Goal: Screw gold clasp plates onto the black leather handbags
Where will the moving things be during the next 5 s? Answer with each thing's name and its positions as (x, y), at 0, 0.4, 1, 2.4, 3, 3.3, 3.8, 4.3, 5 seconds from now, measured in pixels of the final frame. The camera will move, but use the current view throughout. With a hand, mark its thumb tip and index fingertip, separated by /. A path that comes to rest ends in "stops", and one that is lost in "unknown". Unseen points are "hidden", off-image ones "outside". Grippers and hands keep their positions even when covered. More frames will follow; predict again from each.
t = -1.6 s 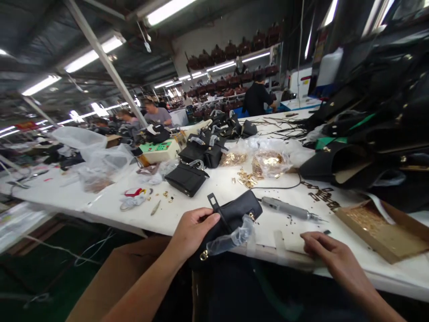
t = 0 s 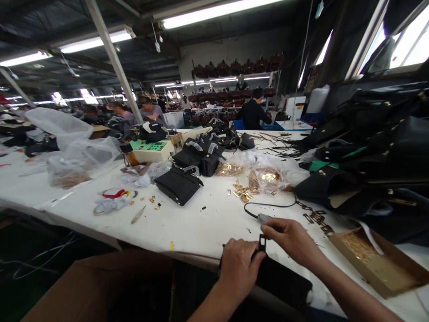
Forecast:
black leather handbag: (276, 279) (270, 267) (256, 257) (271, 280) (268, 279) stops
left hand: (262, 255)/(261, 250) (255, 256)/(254, 255) (262, 261)/(257, 259) (262, 240)/(263, 238) (261, 238)/(264, 241) (259, 239)/(262, 242) (260, 239)/(261, 245) (260, 240)/(262, 245) (259, 252)/(262, 244)
right hand: (260, 227)/(259, 234) (237, 192)/(235, 193) (227, 191)/(230, 187) (268, 235)/(262, 240) (266, 237)/(263, 244) (264, 240)/(259, 239) (266, 251)/(260, 246) stops

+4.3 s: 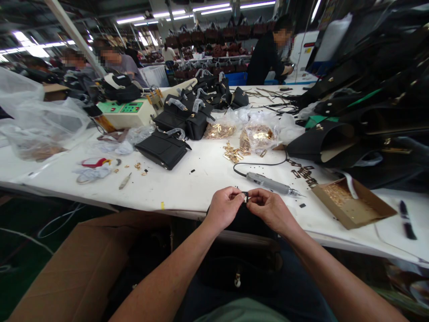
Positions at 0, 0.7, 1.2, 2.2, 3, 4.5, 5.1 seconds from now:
black leather handbag: (247, 227) (246, 228) (246, 228) (247, 229) (248, 228) (248, 229) (249, 242)
gold clasp plate: (245, 198) (244, 197) (244, 198) (245, 197) (246, 198) (245, 198) (248, 210)
left hand: (244, 195)/(245, 200) (241, 206)/(246, 199) (240, 206)/(246, 198) (240, 206)/(245, 198) (241, 207)/(247, 199) (242, 205)/(246, 198) (248, 220)/(251, 214)
right hand: (248, 206)/(245, 201) (248, 205)/(245, 199) (249, 205)/(246, 198) (249, 205)/(246, 199) (252, 204)/(246, 198) (249, 200)/(247, 198) (251, 204)/(250, 211)

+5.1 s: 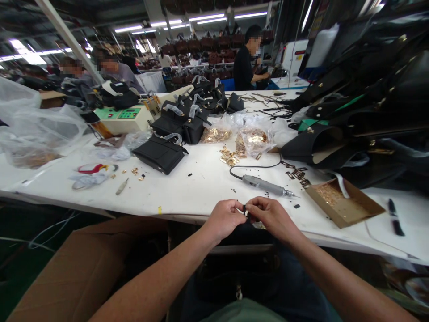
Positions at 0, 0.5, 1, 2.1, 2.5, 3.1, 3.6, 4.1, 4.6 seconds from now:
black leather handbag: (245, 243) (246, 238) (250, 248) (252, 253) stops
gold clasp plate: (245, 212) (244, 203) (242, 212) stops
left hand: (244, 221)/(248, 216) (241, 213)/(245, 209) (240, 218)/(241, 211) (244, 230)/(249, 221) (245, 230)/(250, 221) (247, 232)/(250, 222) stops

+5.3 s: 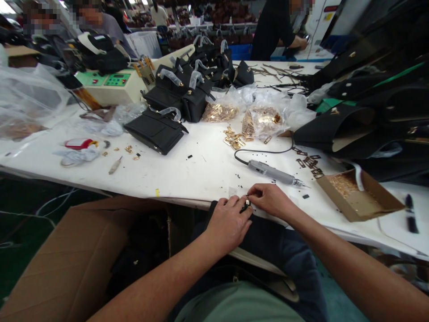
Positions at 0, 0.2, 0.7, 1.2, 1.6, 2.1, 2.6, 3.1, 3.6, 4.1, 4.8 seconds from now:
black leather handbag: (257, 241) (257, 240) (257, 237) (257, 237) (256, 238) (256, 235) (254, 237) (251, 231) (258, 233) (258, 230) (254, 238)
rectangular metal clasp backing plate: hidden hidden hidden hidden hidden hidden hidden hidden hidden (299, 154) (267, 198)
left hand: (252, 222)/(253, 210) (252, 222)/(252, 211) (246, 216)/(252, 210) (246, 215)/(247, 211) (246, 215)/(247, 211) (246, 215)/(247, 210) (246, 216)/(246, 212) (244, 217)/(242, 213) (243, 210)/(247, 211) (240, 210)/(247, 209) (245, 214)/(249, 211)
right hand: (251, 198)/(248, 199) (256, 200)/(250, 199) (252, 201)/(250, 199) (253, 202)/(251, 198) (254, 205)/(251, 198) (253, 204)/(251, 196) (252, 206)/(251, 197) (251, 207)/(247, 197) (277, 193)/(273, 194) (304, 164)/(295, 158) (266, 199)/(265, 201)

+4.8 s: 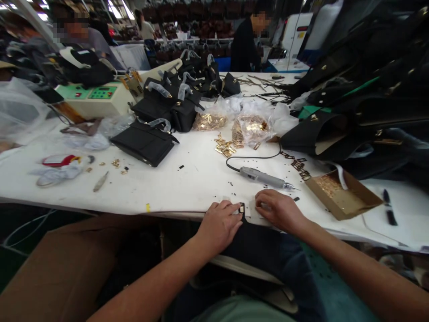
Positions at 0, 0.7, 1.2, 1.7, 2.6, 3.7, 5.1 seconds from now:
rectangular metal clasp backing plate: (260, 205) (254, 203) (242, 207) stops
gray corded electric screwdriver: (264, 178) (264, 178) (264, 178) (264, 178) (264, 178) (260, 170) (279, 173)
right hand: (260, 206)/(258, 208) (255, 201)/(255, 202) (243, 203)/(242, 207) (243, 203)/(241, 206) (246, 203)/(244, 205) (260, 174)/(261, 170) (263, 164)/(269, 167)

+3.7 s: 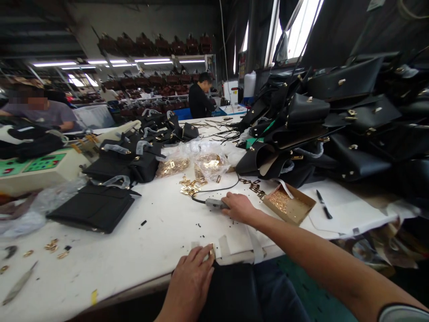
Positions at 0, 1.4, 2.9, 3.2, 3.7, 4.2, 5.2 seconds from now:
black leather handbag: (231, 292) (228, 299) (228, 301) (226, 300) (227, 299) (229, 298) (233, 294)
gray corded electric screwdriver: (223, 205) (225, 209) (222, 211) (218, 209) (213, 212) (198, 214) (201, 204)
left hand: (205, 267)/(216, 255) (219, 272)/(217, 260) (218, 271)/(216, 261) (218, 271)/(216, 259) (218, 271)/(216, 259) (216, 269)/(216, 260) (213, 263)/(217, 254)
right hand: (223, 209)/(224, 204) (210, 205)/(220, 204) (205, 210)/(215, 211) (200, 210)/(210, 209) (196, 222)/(203, 229) (182, 229)/(194, 229) (215, 218)/(216, 210)

